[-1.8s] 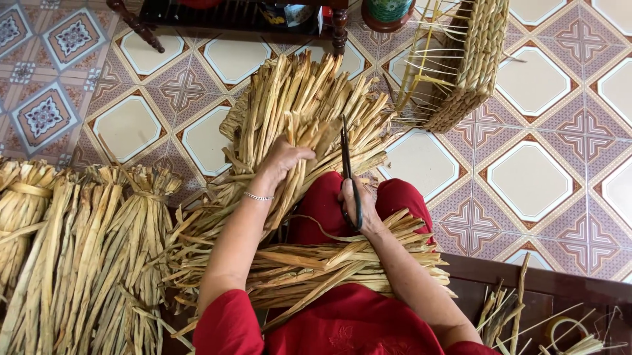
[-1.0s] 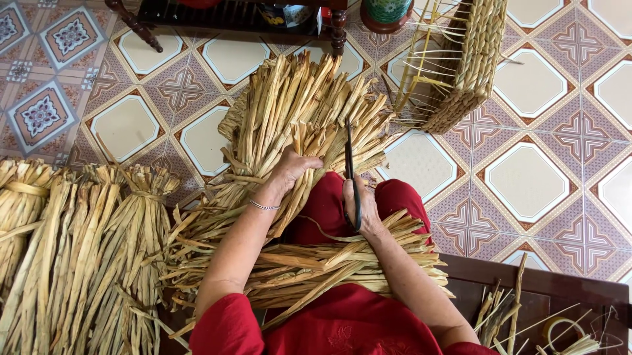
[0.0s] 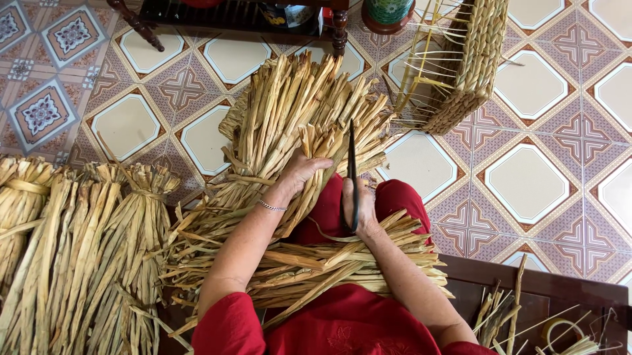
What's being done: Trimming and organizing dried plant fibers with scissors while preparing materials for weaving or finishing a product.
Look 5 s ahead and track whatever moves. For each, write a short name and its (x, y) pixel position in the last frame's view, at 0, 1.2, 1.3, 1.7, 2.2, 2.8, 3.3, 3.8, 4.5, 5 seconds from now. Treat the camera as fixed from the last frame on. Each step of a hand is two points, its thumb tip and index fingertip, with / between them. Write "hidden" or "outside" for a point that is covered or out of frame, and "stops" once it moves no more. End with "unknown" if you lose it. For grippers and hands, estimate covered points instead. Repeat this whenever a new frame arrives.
black scissors: (354, 179) (357, 171) (359, 171) (357, 172) (382, 169) (347, 176) (380, 174) (356, 169) (358, 170) (300, 193)
handful of dried plant stalks: (314, 176) (312, 159) (314, 159) (317, 168) (298, 148) (266, 141) (323, 145) (303, 158) (309, 167) (201, 127)
left hand: (331, 165)/(330, 158) (325, 157)/(324, 140) (328, 161)/(326, 145) (339, 154)/(335, 146) (318, 140)/(315, 117) (290, 127)/(282, 114) (322, 143)/(319, 140) (322, 139)/(316, 134) (333, 154)/(331, 141) (226, 97)/(205, 65)
right hand: (345, 181)/(349, 182) (354, 173)/(352, 178) (354, 174)/(353, 176) (351, 175)/(353, 174) (387, 164)/(367, 168) (338, 173)/(339, 186) (383, 166)/(368, 175) (359, 169)/(352, 181) (354, 171)/(352, 178) (295, 205)/(306, 177)

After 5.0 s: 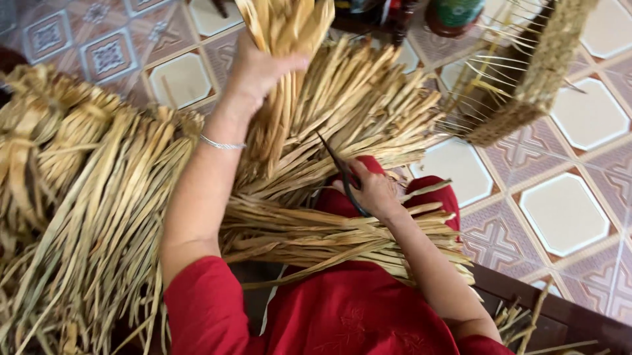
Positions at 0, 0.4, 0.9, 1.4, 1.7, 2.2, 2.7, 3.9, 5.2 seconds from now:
black scissors: (343, 173) (293, 167) (293, 171) (295, 168) (315, 166) (408, 187) (444, 195) (420, 210) (416, 249)
handful of dried plant stalks: (279, 84) (220, 81) (225, 36) outside outside hidden hidden outside (307, 26)
left hand: (309, 60)/(297, 29) (234, 21)/(222, 9) unknown
right hand: (337, 182)/(351, 160) (300, 182)/(296, 161) (307, 189)/(292, 168) (308, 186)/(296, 163) (317, 189)/(324, 152) (406, 206)/(412, 185) (472, 209)/(425, 186) (433, 215)/(404, 208) (426, 269)/(407, 249)

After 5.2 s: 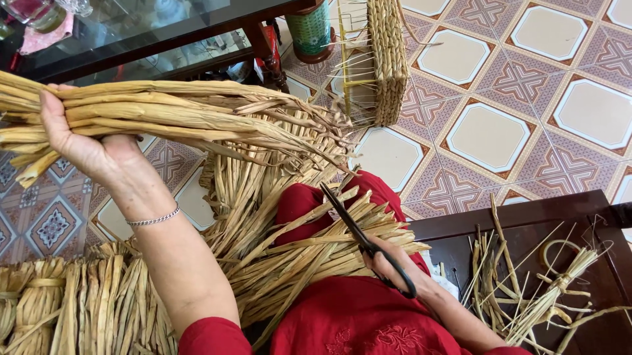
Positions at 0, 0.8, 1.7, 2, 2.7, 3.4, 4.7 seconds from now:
black scissors: (363, 239) (376, 227) (375, 220) (375, 216) (384, 223) (391, 222) (406, 207)
handful of dried plant stalks: (168, 113) (179, 127) (182, 156) (176, 170) (163, 200) (155, 196) (162, 121)
left hand: (42, 98)/(44, 93) (54, 105)/(66, 106) (66, 129)/(80, 137) (63, 148)/(75, 152) (9, 199)/(10, 198) (2, 203)/(0, 205) (26, 95)/(37, 101)
right hand: (376, 252)/(360, 243) (384, 235)/(363, 228) (399, 224)/(361, 219) (389, 216)/(361, 214) (389, 229)/(388, 240) (393, 225)/(395, 244) (423, 199)/(391, 204)

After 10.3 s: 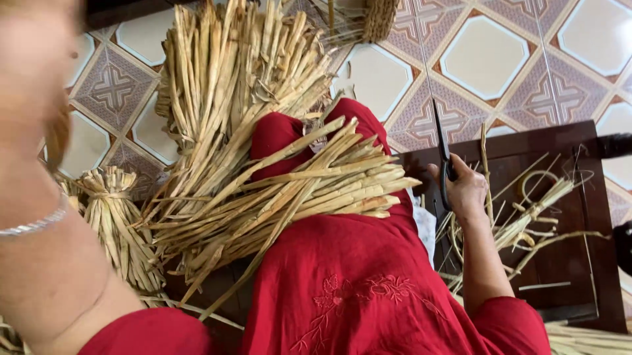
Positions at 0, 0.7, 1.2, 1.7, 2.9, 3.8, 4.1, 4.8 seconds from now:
black scissors: (444, 160) (433, 176) (431, 179) (439, 177) stops
handful of dried plant stalks: (57, 133) (343, 159) (302, 169) hidden hidden hidden hidden hidden
thick bunch of dried plant stalks: (291, 197) (291, 197) (291, 197) (296, 187) (293, 190) (281, 175) (291, 179) (290, 179)
left hand: (118, 87)/(118, 45) (357, 177)/(351, 134) (329, 128)/(323, 128) (339, 141)/(341, 145) (346, 173)/(324, 112) (342, 204)/(333, 125) (335, 183)/(324, 102) (339, 187)/(338, 117)
right hand: (429, 167)/(447, 155) (425, 193)/(445, 175) (423, 204)/(444, 179) (386, 150)/(378, 126) (383, 179)/(365, 149) (380, 101)/(361, 95) (381, 104)/(361, 107) (382, 178)/(392, 174)

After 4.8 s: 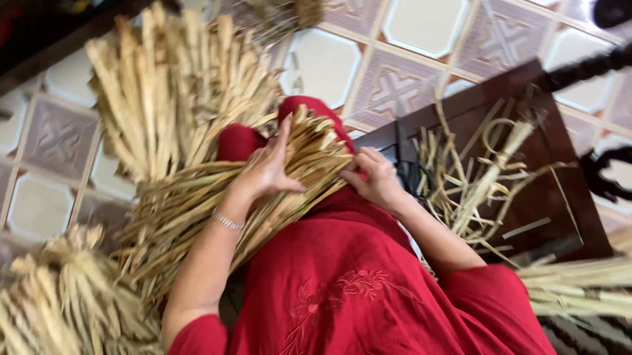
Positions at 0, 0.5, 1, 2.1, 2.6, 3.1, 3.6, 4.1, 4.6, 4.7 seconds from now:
thick bunch of dried plant stalks: (252, 197) (250, 199) (246, 200) (248, 198) (251, 203) (248, 201) (235, 217) (213, 221) (196, 228) (198, 225)
left hand: (303, 195)/(283, 121) (299, 192)/(281, 114) (325, 206)/(293, 121) (306, 174)/(284, 125) (291, 176)/(290, 137) (280, 205)/(249, 139) (268, 237)/(236, 193) (228, 215)/(205, 198) (191, 220)/(197, 207) (169, 212)/(187, 202)
right hand: (343, 177)/(353, 170) (342, 189)/(344, 176) (345, 164)/(351, 162) (337, 154)/(340, 158) (306, 171)/(298, 167) (278, 198)/(259, 171) (248, 230)/(232, 221) (213, 237)/(192, 193) (239, 132)/(240, 138) (238, 128)/(237, 142)

